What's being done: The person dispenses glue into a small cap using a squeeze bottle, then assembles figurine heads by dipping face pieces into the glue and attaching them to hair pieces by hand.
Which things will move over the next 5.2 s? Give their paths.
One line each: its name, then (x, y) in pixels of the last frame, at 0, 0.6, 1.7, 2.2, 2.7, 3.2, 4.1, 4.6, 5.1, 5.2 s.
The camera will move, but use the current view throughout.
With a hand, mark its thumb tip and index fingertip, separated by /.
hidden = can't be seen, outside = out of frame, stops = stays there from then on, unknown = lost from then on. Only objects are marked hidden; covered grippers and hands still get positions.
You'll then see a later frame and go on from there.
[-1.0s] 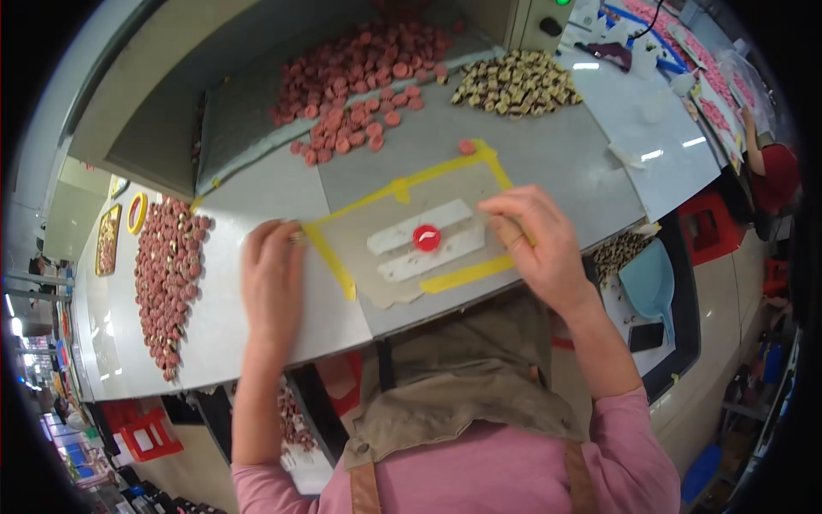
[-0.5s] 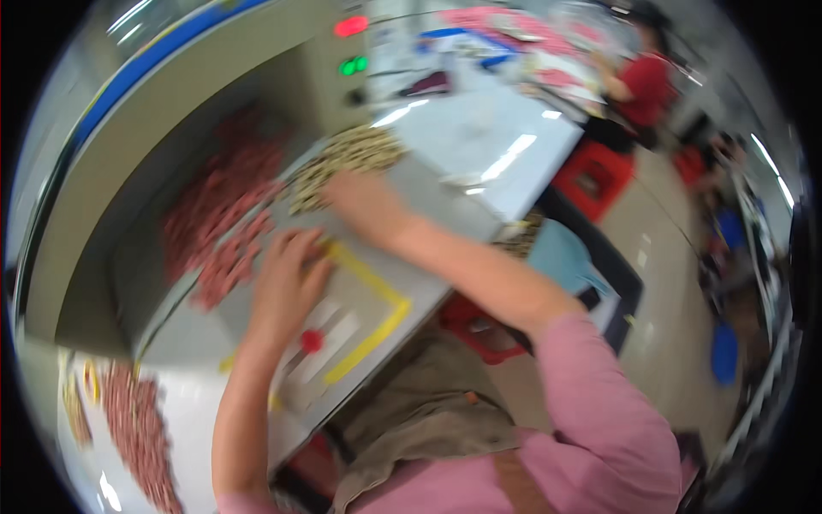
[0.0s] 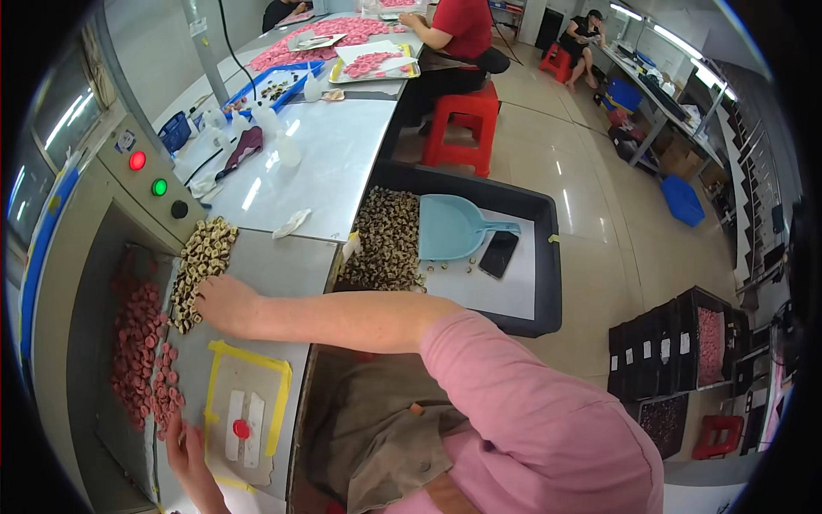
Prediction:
pink figurine hair piece: hidden hidden hidden (232, 468) (233, 471) (241, 464) (267, 455) (233, 474) (175, 512) (175, 512)
cream and brown figurine face piece: hidden hidden hidden (267, 342) (253, 427) (253, 426) (278, 446) (236, 469) (176, 509) (176, 509)
left hand: (184, 429)/(174, 413) (214, 477)/(218, 466) (229, 470)/(215, 447) (225, 482)/(220, 455) (229, 484)/(221, 462) (235, 477)/(231, 459) (263, 471)/(225, 452) (231, 479)/(219, 470) (178, 430)/(162, 417) (182, 402)/(172, 391)
right hand: (212, 315)/(207, 308) (267, 348)/(261, 343) (281, 322)/(279, 315) (268, 340)/(263, 335) (250, 435)/(238, 432) (247, 445)/(239, 436) (268, 469)/(248, 455) (260, 423)/(237, 412) (204, 314)/(201, 301) (213, 331)/(206, 318)

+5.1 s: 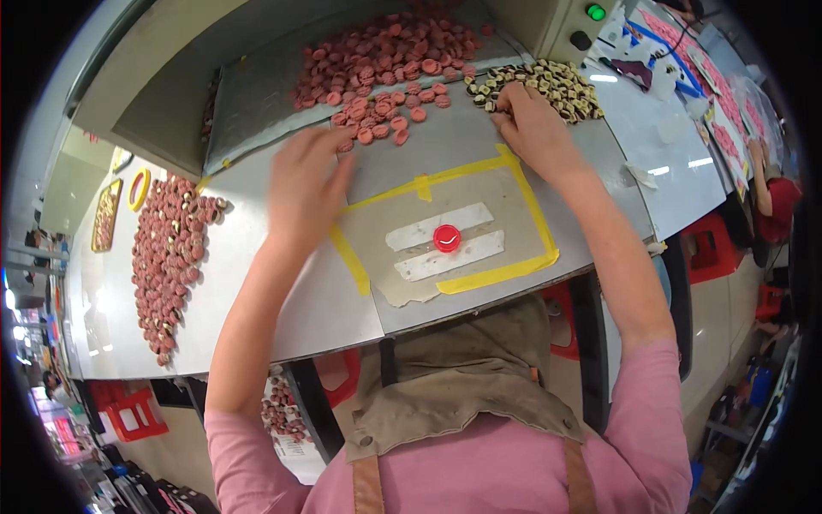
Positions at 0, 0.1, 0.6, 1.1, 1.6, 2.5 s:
pink figurine hair piece: hidden hidden (364, 219) (399, 259) (394, 264) (391, 266)
cream and brown figurine face piece: hidden (498, 135) (523, 201) (515, 204) (502, 200) (502, 206)
left hand: (349, 160)/(348, 133) (387, 145)/(391, 126) (351, 223)/(366, 199) (379, 262)/(400, 232) (373, 268)/(396, 238) (370, 268)/(389, 239)
right hand: (497, 116)/(507, 107) (496, 138)/(502, 123) (526, 209)/(527, 184) (529, 211)/(522, 196) (520, 221)/(513, 193) (519, 212)/(505, 196)

